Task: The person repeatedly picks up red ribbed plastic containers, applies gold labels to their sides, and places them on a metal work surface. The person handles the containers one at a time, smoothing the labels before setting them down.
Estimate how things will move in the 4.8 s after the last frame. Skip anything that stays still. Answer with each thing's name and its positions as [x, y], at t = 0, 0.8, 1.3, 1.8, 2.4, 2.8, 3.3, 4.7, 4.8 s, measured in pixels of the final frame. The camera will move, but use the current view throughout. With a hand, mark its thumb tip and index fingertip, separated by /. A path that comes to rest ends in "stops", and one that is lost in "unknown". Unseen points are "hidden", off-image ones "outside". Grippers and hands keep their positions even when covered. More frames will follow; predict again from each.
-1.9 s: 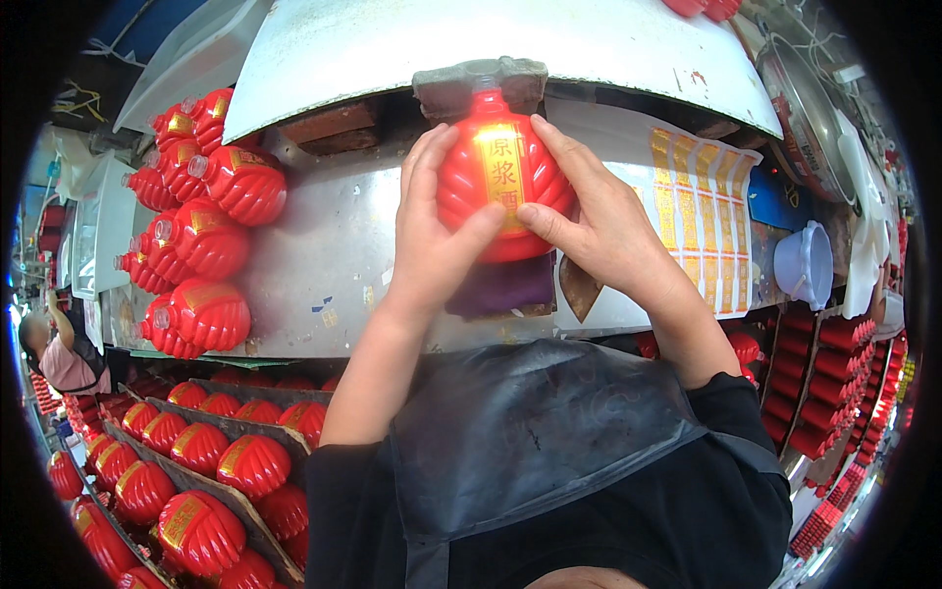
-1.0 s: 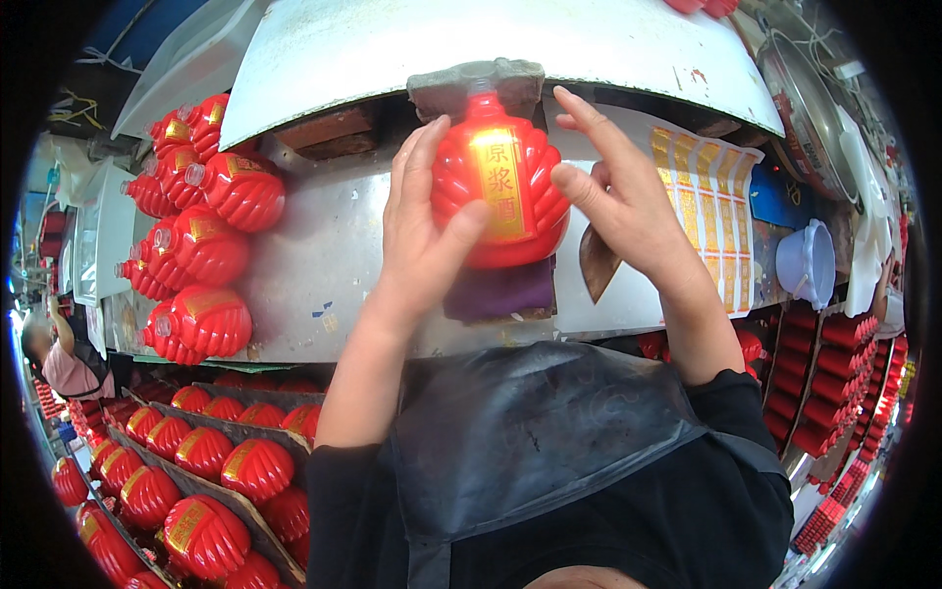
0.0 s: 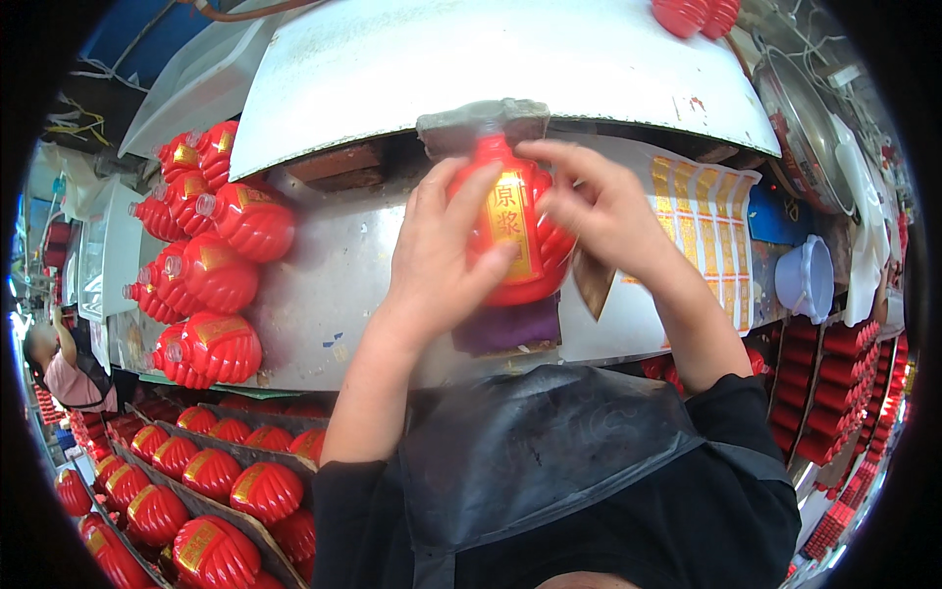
red ribbed bottle: [508, 228] [507, 220] [507, 224] [511, 235] [499, 241] [497, 231] [493, 231] [473, 240] [470, 243]
brown scraper: [593, 280] [512, 313] [552, 140] [527, 137] [526, 232] [524, 252] [490, 326] [514, 186] [499, 199]
left hand: [515, 247]/[487, 166] [476, 232]/[448, 171] [487, 224]/[450, 160] [515, 219]/[466, 135] [482, 161]/[480, 136] [450, 153]/[459, 135] [450, 154]/[456, 138] [386, 188]/[395, 181] [385, 188]/[396, 181]
right hand: [547, 172]/[530, 140] [551, 306]/[541, 311] [548, 153]/[547, 114] [522, 139]/[510, 108] [539, 248]/[523, 243] [552, 277]/[548, 270] [528, 320]/[513, 316] [518, 178]/[509, 140] [512, 177]/[503, 141]

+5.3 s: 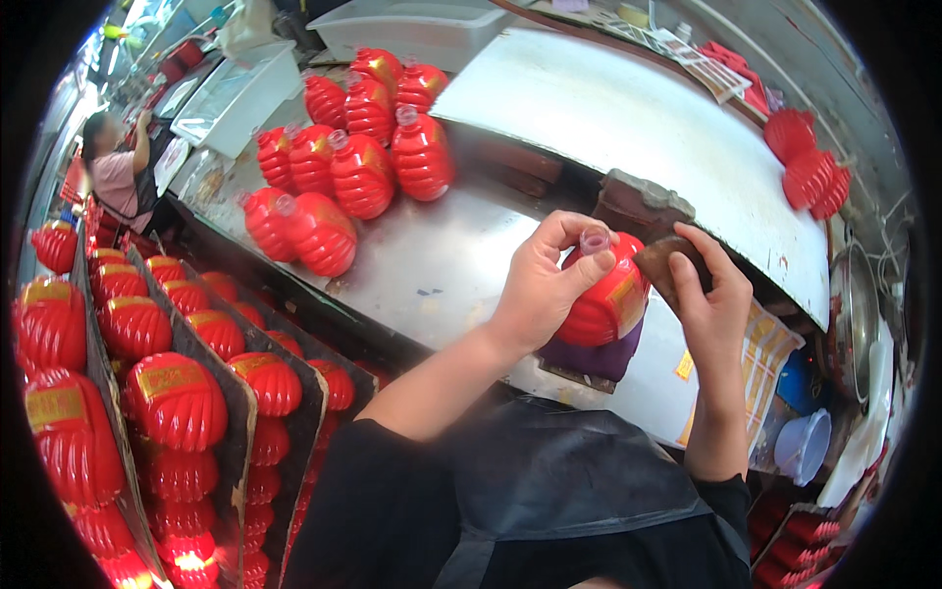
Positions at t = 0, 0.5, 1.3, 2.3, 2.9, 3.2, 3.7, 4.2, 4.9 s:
red ribbed bottle: [603, 292] [395, 239] [381, 237] stops
red ribbed bottle: [808, 180] [808, 180] [795, 199] [847, 335] [874, 319] [750, 300] [607, 282] [612, 277] [622, 276]
brown scraper: [667, 267] [760, 284] [820, 201] [843, 363] [870, 376] [798, 376] [682, 416] [641, 453] hidden
single gold label: [684, 365] [684, 365] [684, 365] [684, 365] [684, 365] [684, 365] [689, 349] [659, 402] [652, 263]
left hand: [605, 251]/[598, 234] [366, 208]/[365, 194] [443, 213]/[448, 196] [573, 280]/[583, 269] [580, 303]/[593, 288] [643, 361]/[688, 344] [595, 273]/[595, 214] [606, 271]/[590, 215] [625, 247]/[606, 195]
right hand: [673, 258]/[675, 230] [766, 251]/[756, 255] [819, 166]/[827, 169] [862, 349]/[860, 359] [896, 344]/[889, 346] [808, 287]/[804, 296] [684, 364]/[686, 350] [637, 446]/[649, 425] [652, 314]/[656, 306]

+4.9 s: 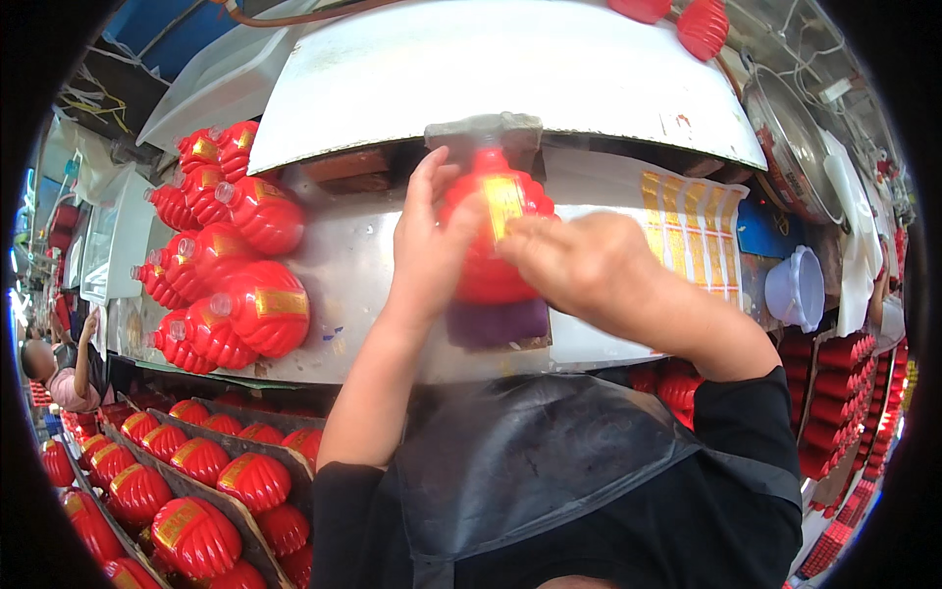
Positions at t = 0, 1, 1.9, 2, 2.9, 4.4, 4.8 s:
red ribbed bottle: [496, 228] [499, 247] stops
full sheet of gold labels: hidden hidden hidden hidden [410, 409] [395, 110] [402, 102]
left hand: [478, 201]/[441, 155] [377, 362]/[377, 343] [352, 328]/[350, 315] [351, 328]/[349, 315] [421, 419]/[417, 402] [349, 375]/[326, 390] [337, 376]/[317, 391]
right hand: [535, 260]/[535, 250] [616, 202]/[612, 210] [616, 207]/[611, 194] [615, 208]/[610, 195] [458, 422]/[395, 400] outside outside

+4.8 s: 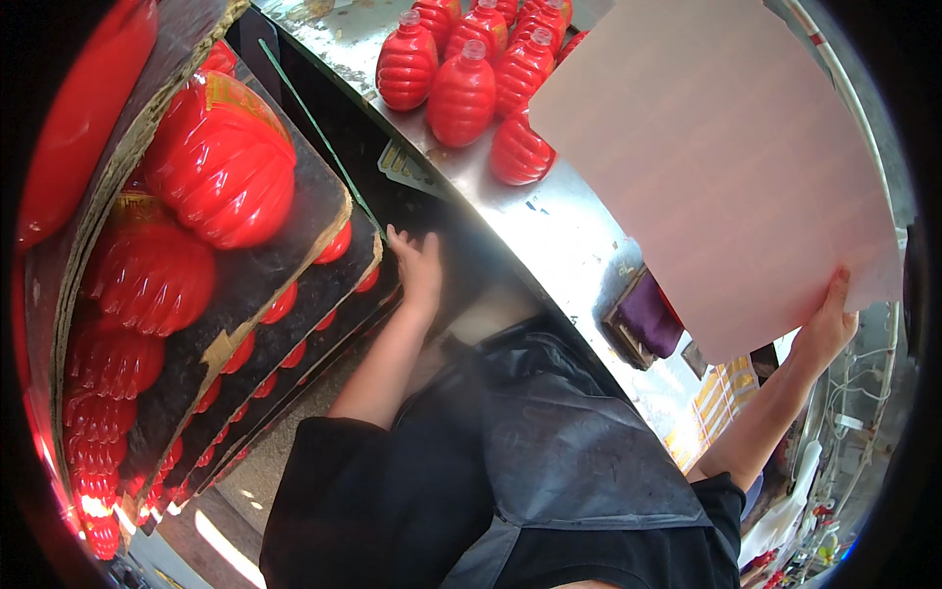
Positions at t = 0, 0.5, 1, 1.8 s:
full sheet of gold labels: [721, 174] [757, 157] [590, 189] [617, 178]
left hand: [431, 234]/[390, 226] [450, 215]/[421, 190] [516, 139]/[527, 124] [517, 196]/[504, 160]
right hand: [844, 266]/[842, 257] [848, 284]/[842, 271] [621, 317]/[612, 288] [736, 174]/[743, 180]

